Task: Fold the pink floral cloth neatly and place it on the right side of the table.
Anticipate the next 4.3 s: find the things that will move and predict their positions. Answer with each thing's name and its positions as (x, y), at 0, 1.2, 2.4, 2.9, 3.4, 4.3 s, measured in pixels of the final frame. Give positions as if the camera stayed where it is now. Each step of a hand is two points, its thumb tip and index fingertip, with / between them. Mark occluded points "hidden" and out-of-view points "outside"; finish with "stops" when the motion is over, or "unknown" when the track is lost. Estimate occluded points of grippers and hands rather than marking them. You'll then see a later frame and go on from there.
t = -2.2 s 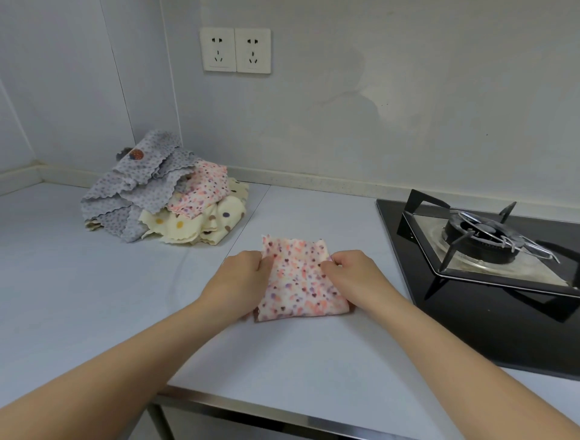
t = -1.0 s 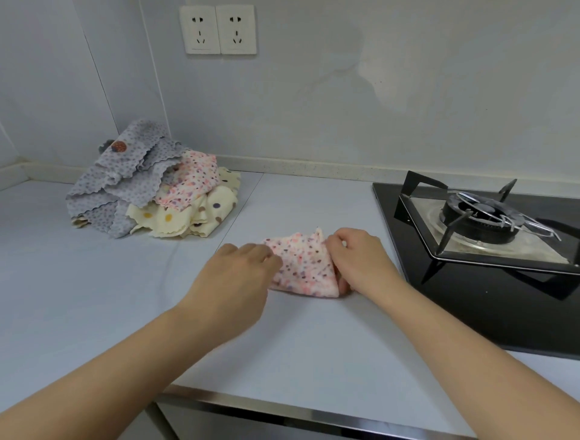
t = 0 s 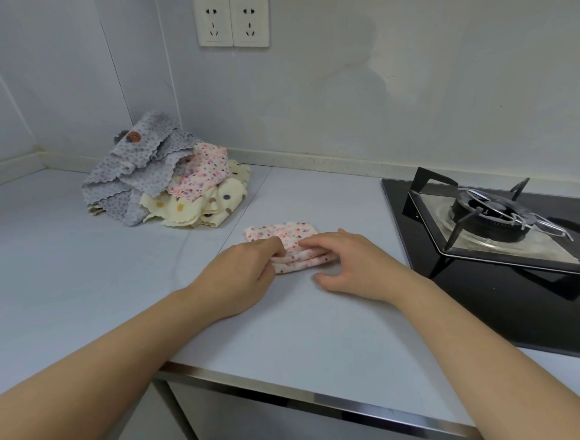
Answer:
pink floral cloth: (288, 245) (307, 245) (297, 272) (296, 271) (311, 246) (275, 262)
left hand: (267, 261)/(282, 257) (267, 232)/(276, 234) (263, 277)/(266, 284) (270, 257)/(267, 255) (278, 223)/(270, 251) (279, 234)/(277, 227)
right hand: (313, 273)/(296, 240) (318, 217)/(320, 222) (307, 216)/(307, 232) (310, 219)/(309, 236) (346, 207)/(350, 230) (299, 260)/(305, 253)

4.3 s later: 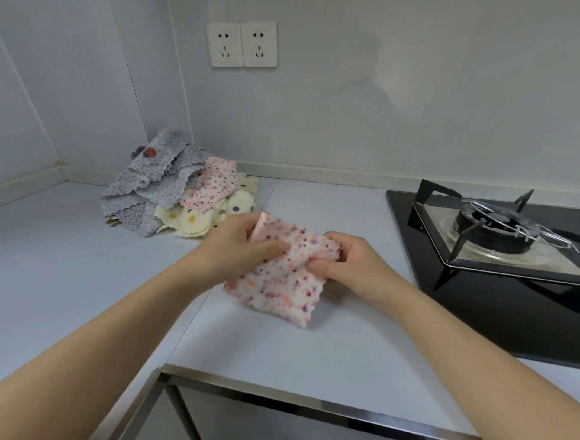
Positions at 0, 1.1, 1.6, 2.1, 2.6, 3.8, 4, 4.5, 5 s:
pink floral cloth: (283, 270) (307, 247) (306, 248) (296, 254) (300, 249) (285, 276) (273, 269) (275, 279) (267, 267)
left hand: (286, 244)/(285, 237) (285, 243)/(279, 228) (294, 253)/(291, 232) (291, 248)/(275, 245) (287, 239)/(282, 239) (274, 251)/(264, 208) (297, 298)/(272, 255) (265, 307)/(262, 298) (234, 273)/(253, 268)
right hand: (306, 269)/(311, 262) (323, 234)/(332, 231) (320, 237)/(329, 234) (317, 249)/(304, 221) (312, 258)/(302, 246) (330, 239)/(327, 226) (293, 285)/(282, 253) (295, 302)/(278, 260) (296, 283)/(273, 270)

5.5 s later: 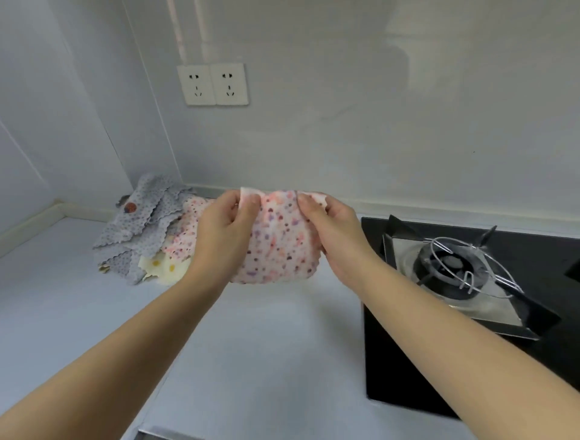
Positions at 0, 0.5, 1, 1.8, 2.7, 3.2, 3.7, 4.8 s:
pink floral cloth: (278, 236) outside outside outside outside outside outside outside
left hand: (251, 193)/(250, 215) outside outside outside outside outside outside outside
right hand: (299, 197)/(293, 205) outside outside outside outside outside outside outside

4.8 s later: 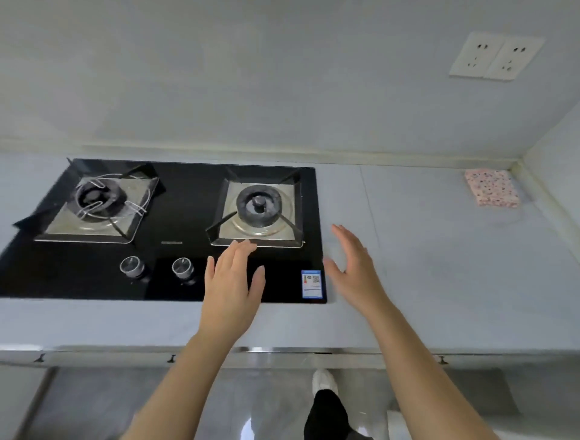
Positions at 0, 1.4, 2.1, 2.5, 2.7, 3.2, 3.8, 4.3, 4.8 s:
left hand: (258, 268)/(255, 247) outside outside outside outside outside outside outside outside
right hand: (327, 257)/(332, 223) outside outside outside outside outside outside outside outside

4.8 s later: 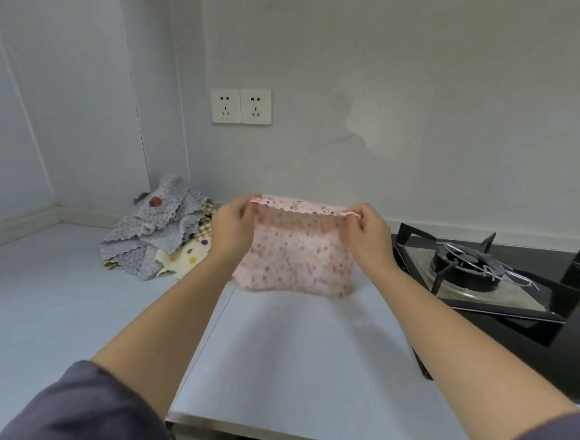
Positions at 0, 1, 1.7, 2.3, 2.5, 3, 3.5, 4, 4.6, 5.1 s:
pink floral cloth: (297, 246) (313, 311) (311, 288) (306, 279) (307, 277) (313, 303) (316, 321) (323, 321) (321, 322) (309, 330)
left hand: (249, 202)/(262, 200) (265, 242)/(261, 248) (305, 330)/(298, 303) (252, 300)/(267, 290) (252, 284)/(258, 287) (258, 274)/(245, 293) (257, 286)/(243, 297) (263, 283)/(254, 297) (259, 295)/(274, 278) (308, 326)/(317, 298)
right hand: (355, 216)/(346, 223) (363, 255)/(356, 257) (323, 313)/(328, 284) (355, 292)/(340, 283) (358, 294)/(346, 286) (365, 285)/(366, 294) (367, 292)/(385, 303) (376, 290)/(386, 305) (365, 288)/(366, 274) (336, 307)/(330, 287)

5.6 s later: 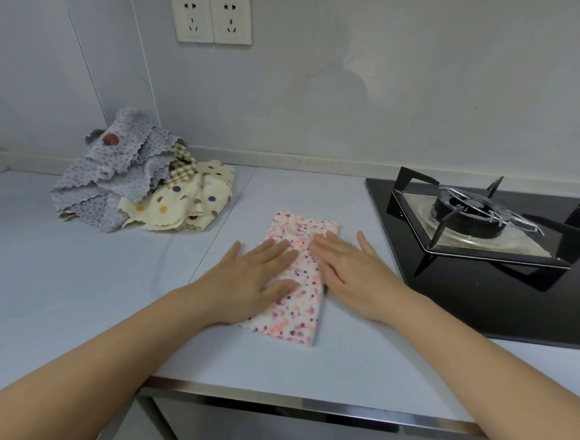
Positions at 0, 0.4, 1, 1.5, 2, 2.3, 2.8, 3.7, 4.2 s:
pink floral cloth: (292, 276) (286, 271) (289, 262) (300, 256) (297, 260) (297, 271) (289, 277) (299, 245) (304, 235)
left hand: (294, 280)/(297, 246) (293, 293)/(278, 277) (251, 265)/(261, 249) (260, 261)/(283, 241) (262, 234)/(256, 254) (269, 242)/(259, 255) (252, 263)/(250, 251) (280, 250)/(281, 256) (281, 249)/(280, 234)
right hand: (321, 258)/(307, 236) (335, 262)/(306, 233) (311, 272)/(299, 262) (334, 248)/(329, 263) (319, 229)/(325, 255) (319, 240)/(337, 260) (304, 249)/(322, 255) (315, 263)/(300, 230) (315, 235)/(319, 235)

